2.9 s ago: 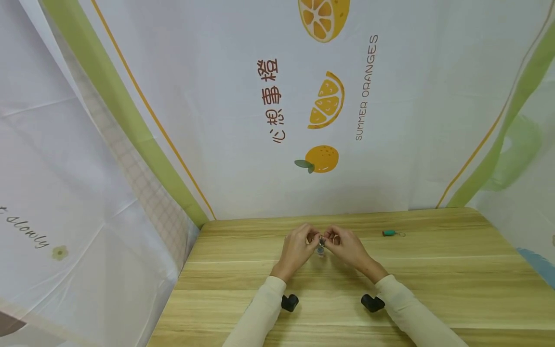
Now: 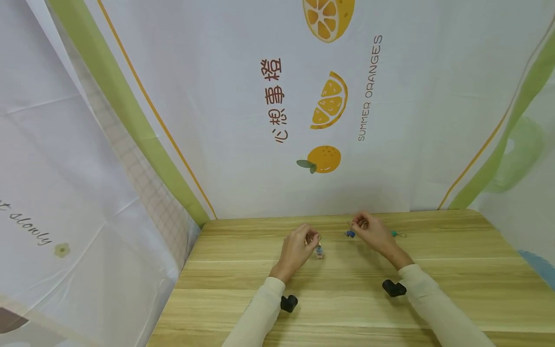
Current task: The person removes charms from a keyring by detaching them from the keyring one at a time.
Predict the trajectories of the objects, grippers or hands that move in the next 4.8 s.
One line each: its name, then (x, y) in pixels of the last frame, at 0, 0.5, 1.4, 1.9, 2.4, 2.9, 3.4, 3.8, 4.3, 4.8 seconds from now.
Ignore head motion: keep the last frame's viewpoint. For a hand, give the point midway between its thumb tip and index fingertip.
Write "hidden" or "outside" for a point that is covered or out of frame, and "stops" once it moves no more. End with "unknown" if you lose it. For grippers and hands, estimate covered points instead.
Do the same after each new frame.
dark blue charm: (350, 233) (356, 230) (368, 224) (374, 225) (379, 227) (380, 226) (385, 226) stops
right hand: (349, 225) (357, 220) (369, 215) (375, 215) (381, 216) (388, 217) (394, 219) (399, 225) (403, 229) (403, 229)

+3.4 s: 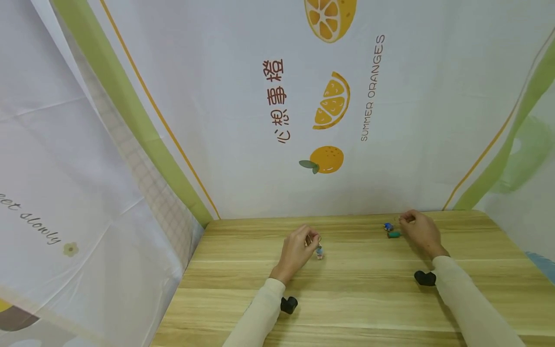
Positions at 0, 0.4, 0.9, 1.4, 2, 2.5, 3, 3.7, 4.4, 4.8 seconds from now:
right hand: (397, 219) (402, 226) (407, 230) (406, 229) (405, 229) (386, 223) (360, 226) (330, 241) (320, 249) (321, 246)

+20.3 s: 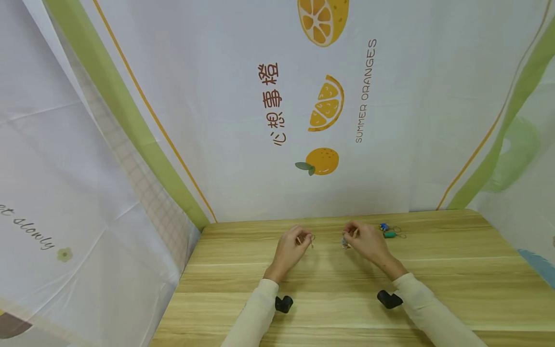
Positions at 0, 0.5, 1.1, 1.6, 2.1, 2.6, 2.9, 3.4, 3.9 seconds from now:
light blue and pink figurine charm: (345, 242) (358, 238) (368, 236) (379, 238) (387, 240) (394, 241) (397, 241) (401, 243) (404, 242)
keyring with silver key: (311, 241) (308, 242) (304, 242) (299, 243) (292, 243) (287, 242) (284, 242) stops
left hand: (309, 237) (305, 237) (301, 237) (294, 237) (288, 240) (281, 241) (278, 242) (274, 243) (274, 248)
right hand: (341, 234) (354, 230) (366, 228) (376, 229) (386, 232) (398, 232) (404, 234) (413, 240) (417, 241)

